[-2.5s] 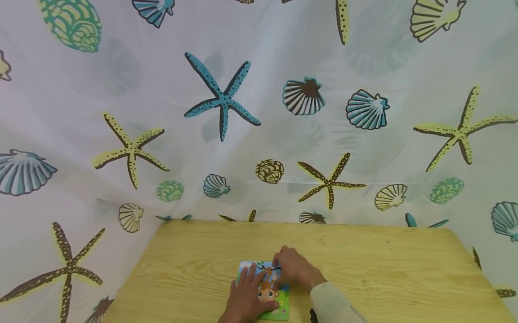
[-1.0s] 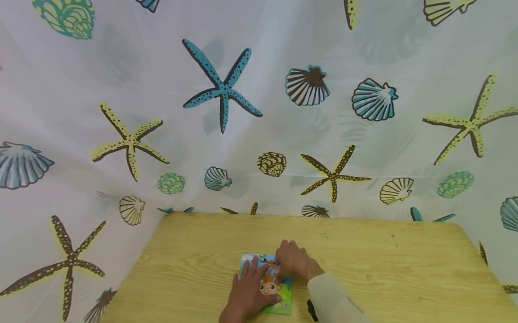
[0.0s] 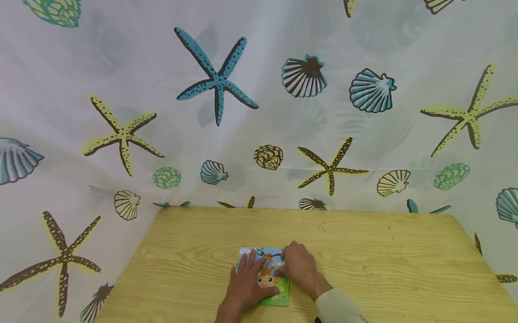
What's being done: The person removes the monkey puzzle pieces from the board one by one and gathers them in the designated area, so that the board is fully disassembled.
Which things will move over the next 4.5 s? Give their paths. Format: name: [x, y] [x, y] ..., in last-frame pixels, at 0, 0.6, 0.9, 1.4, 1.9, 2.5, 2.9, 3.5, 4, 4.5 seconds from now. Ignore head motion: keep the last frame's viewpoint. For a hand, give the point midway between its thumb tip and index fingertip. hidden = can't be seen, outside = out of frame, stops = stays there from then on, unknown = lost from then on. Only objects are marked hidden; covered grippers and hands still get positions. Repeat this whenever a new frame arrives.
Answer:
corner puzzle piece with sky and brown branch: [278, 257] [278, 257] [278, 257] [278, 257] [278, 257] [278, 257] [277, 256] [276, 256] [279, 256] [327, 261]
right hand: [265, 256] [264, 254] [264, 254] [265, 255] [262, 252] [259, 255] [260, 254] [259, 254] [260, 243] [303, 247]

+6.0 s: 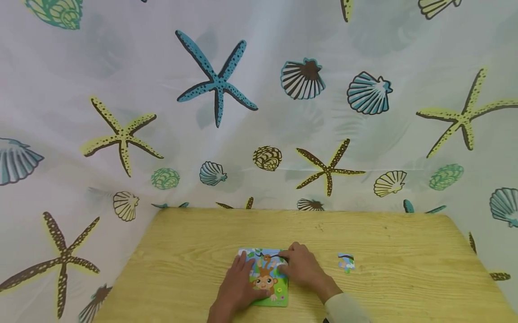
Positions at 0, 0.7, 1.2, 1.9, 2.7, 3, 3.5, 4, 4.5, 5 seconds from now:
puzzle piece with branch and monkey tail: [265, 257] [265, 256] [265, 257] [300, 254] [319, 260] stops
right hand: [263, 251] [255, 251] [254, 248] [289, 244] [306, 246] [287, 250] [257, 252] [239, 250] stops

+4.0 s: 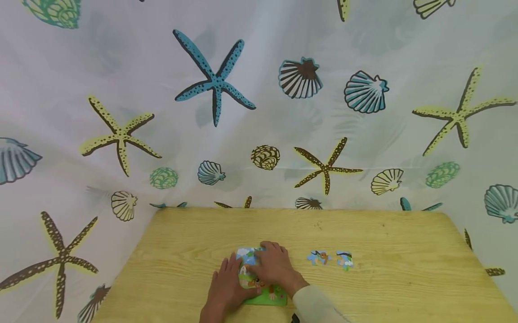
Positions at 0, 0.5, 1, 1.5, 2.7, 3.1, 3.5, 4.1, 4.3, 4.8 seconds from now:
corner puzzle piece with cloud and leaves: [246, 256] [246, 256] [246, 256] [245, 256] [301, 273] stops
right hand: [238, 249] [240, 249] [238, 247] [239, 238] [286, 257] [277, 254] [257, 259] [259, 264] stops

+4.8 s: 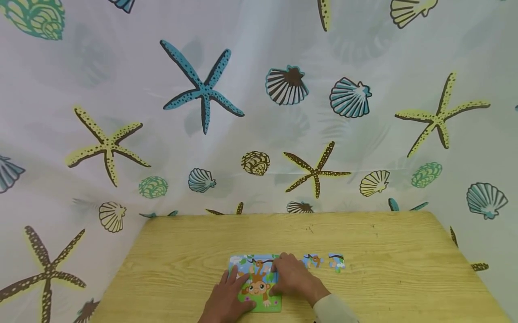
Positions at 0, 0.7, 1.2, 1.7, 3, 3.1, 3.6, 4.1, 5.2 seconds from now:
puzzle piece with monkey ear and foliage: [270, 277] [270, 275] [270, 277] [270, 276] [273, 272] [273, 272] [313, 272] [315, 279] [318, 279]
right hand: [256, 270] [255, 262] [255, 266] [254, 266] [257, 266] [259, 264] [294, 257] [296, 266] [239, 267]

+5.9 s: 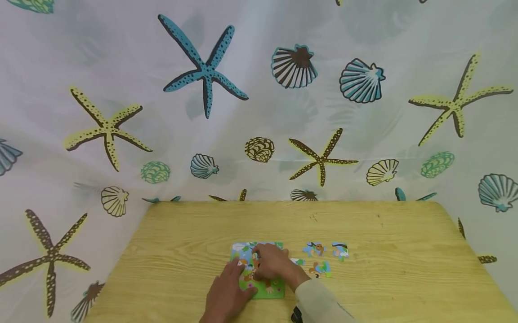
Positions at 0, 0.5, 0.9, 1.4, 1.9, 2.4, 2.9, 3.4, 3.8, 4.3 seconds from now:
puzzle piece with monkey forehead and eye: [254, 264] [263, 260] [298, 263] [343, 268] [346, 271] stops
left hand: [239, 265] [238, 265] [238, 265] [238, 265] [237, 264] [232, 260] [233, 262] [230, 261] [226, 259] [225, 259]
right hand: [241, 255] [248, 241] [277, 240] [316, 249] [319, 255] [279, 249] [235, 257] [232, 260] stops

